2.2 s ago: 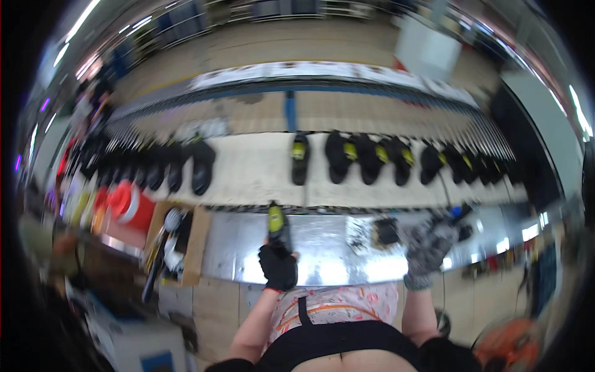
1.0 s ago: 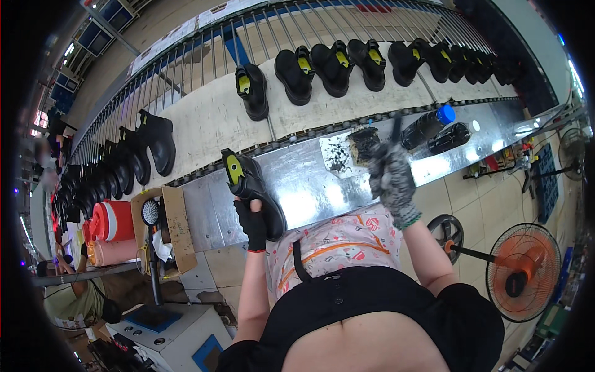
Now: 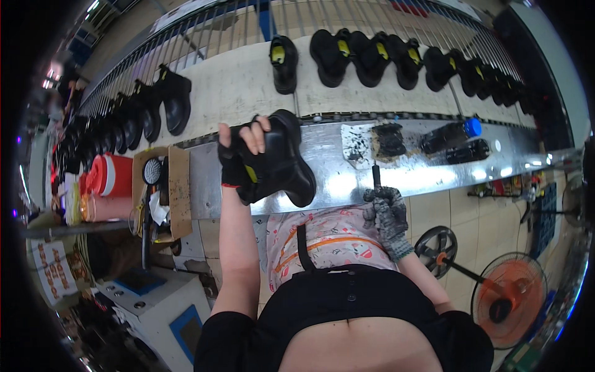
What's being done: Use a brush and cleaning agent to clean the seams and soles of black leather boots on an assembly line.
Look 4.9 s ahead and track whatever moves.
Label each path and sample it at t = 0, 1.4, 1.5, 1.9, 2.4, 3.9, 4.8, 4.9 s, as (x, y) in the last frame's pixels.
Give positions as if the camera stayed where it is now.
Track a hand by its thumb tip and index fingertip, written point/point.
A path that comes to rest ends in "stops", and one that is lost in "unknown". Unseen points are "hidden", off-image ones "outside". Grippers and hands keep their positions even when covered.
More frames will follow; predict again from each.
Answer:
black leather ankle boot: (276, 160) (272, 162) (270, 161) (262, 159) (268, 150) (302, 174) (311, 164) (308, 163)
small black-handled brush: (377, 179) (315, 157) (309, 160) (303, 170) (324, 182) (343, 173) (361, 196) (359, 196)
left hand: (216, 124)/(247, 155) (217, 121)/(248, 154) (211, 122)/(241, 153) (200, 124)/(228, 147) (203, 114)/(231, 125) (288, 192)/(258, 176) (301, 182)/(306, 178) (292, 177)/(301, 175)
right hand: (377, 198)/(378, 186) (332, 198)/(318, 175) (326, 199)/(311, 179) (325, 193)/(312, 187) (342, 191)/(334, 191) (362, 173)/(347, 181) (377, 233)/(367, 219) (375, 229)/(365, 220)

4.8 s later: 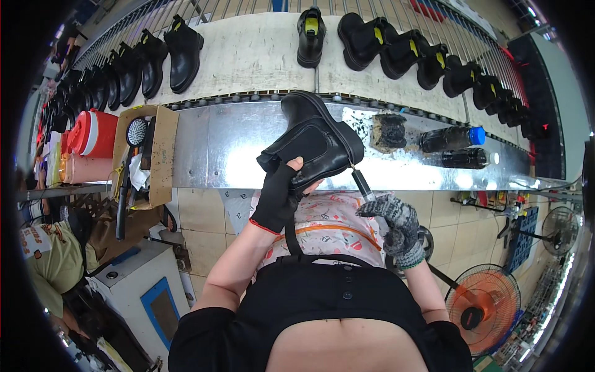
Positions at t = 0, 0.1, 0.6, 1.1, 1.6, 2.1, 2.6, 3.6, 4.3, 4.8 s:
black leather ankle boot: (314, 142) (311, 141) (307, 134) (311, 138) (308, 143) (306, 128) (294, 113) (294, 102) (292, 107) (257, 52)
small black-handled brush: (363, 185) (360, 185) (394, 111) (385, 125) (382, 127) (383, 106) (374, 90) (367, 79) (375, 90) (390, 167)
left hand: (300, 160)/(305, 156) (292, 153)/(301, 153) (286, 186)/(275, 151) (273, 165)/(278, 149) (273, 168)/(275, 154) (262, 154)/(264, 132) (251, 144)/(245, 113) (321, 105)/(322, 77) (266, 138)/(265, 84) (249, 61)/(222, 42)
right hand: (374, 225)/(364, 210) (372, 222)/(362, 210) (369, 133)/(372, 116) (349, 154)/(368, 131) (343, 161)/(362, 137) (331, 138)/(360, 116) (314, 118)/(342, 105) (315, 104)/(335, 96) (344, 112)/(356, 99) (376, 173)/(388, 162)

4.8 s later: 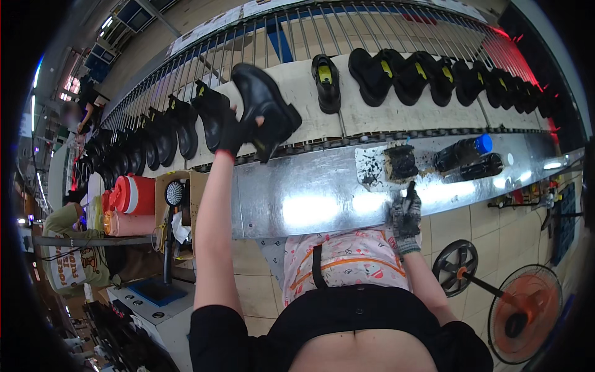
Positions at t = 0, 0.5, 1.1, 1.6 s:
black leather ankle boot: (266, 110) (293, 89) stops
left hand: (261, 121)/(233, 104) (291, 69)/(280, 64) (309, 133)/(287, 111) (316, 132)/(308, 116)

